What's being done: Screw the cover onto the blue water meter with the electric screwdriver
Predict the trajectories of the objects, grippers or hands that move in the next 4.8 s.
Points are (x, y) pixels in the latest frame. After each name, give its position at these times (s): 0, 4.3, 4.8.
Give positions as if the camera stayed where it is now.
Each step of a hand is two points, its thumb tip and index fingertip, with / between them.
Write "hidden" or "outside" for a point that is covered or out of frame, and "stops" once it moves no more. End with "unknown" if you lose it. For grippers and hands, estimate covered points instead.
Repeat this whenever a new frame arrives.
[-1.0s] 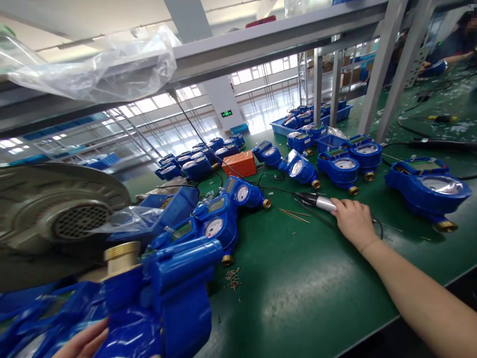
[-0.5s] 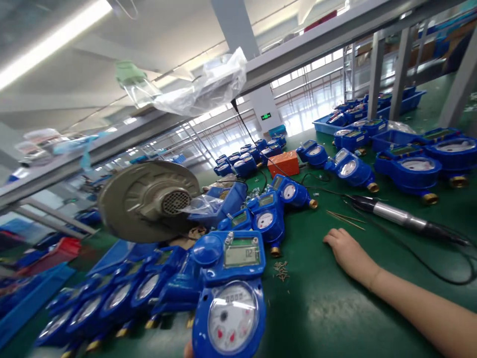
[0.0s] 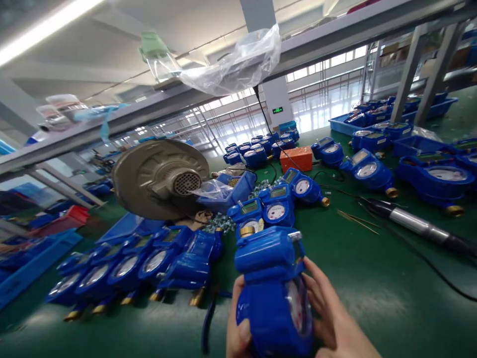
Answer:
blue water meter: (272, 293) (344, 293) (352, 287)
left hand: (248, 320)/(253, 283) (319, 253)/(311, 237) (337, 259)/(316, 237)
right hand: (321, 351)/(308, 262) (381, 288)/(365, 258) (387, 291)/(370, 262)

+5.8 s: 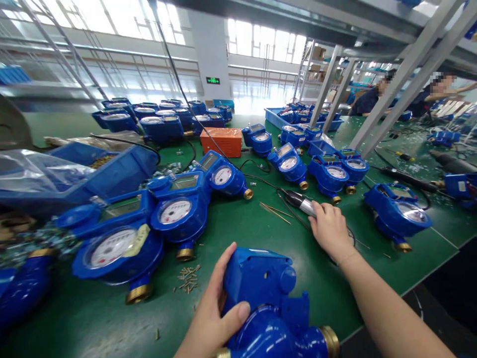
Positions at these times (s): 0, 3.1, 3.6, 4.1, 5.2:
blue water meter: (265, 308) (263, 296) (267, 303) (262, 316) (261, 314)
silver electric screwdriver: (313, 211) (404, 186) (381, 248) (384, 267) (301, 309)
left hand: (243, 301)/(231, 251) (248, 291)/(230, 248) (257, 278)/(233, 255) (253, 284)/(236, 256) (255, 298)/(239, 260)
right hand: (313, 219)/(314, 204) (453, 168)/(438, 131) unknown

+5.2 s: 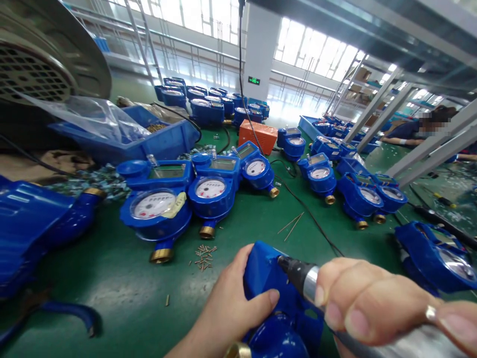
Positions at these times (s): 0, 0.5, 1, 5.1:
blue water meter: (277, 310) (275, 309) (274, 309) (275, 293)
silver electric screwdriver: (373, 316) (369, 311) hidden (387, 297)
left hand: (275, 292)/(259, 249) (272, 292)/(259, 249) (271, 294)/(257, 250) (265, 280)/(244, 251)
right hand: outside/(342, 294) (429, 329)/(393, 323) unknown

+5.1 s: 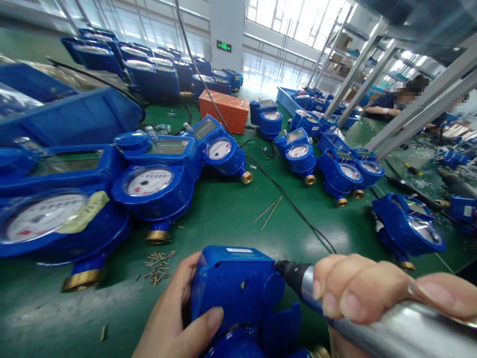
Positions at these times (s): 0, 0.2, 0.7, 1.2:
silver electric screwdriver: (373, 316) (364, 315) (356, 311) (353, 306)
right hand: (399, 306)/(366, 311) (386, 343)/(365, 347) (412, 315)/(358, 330) (397, 315)/(356, 314)

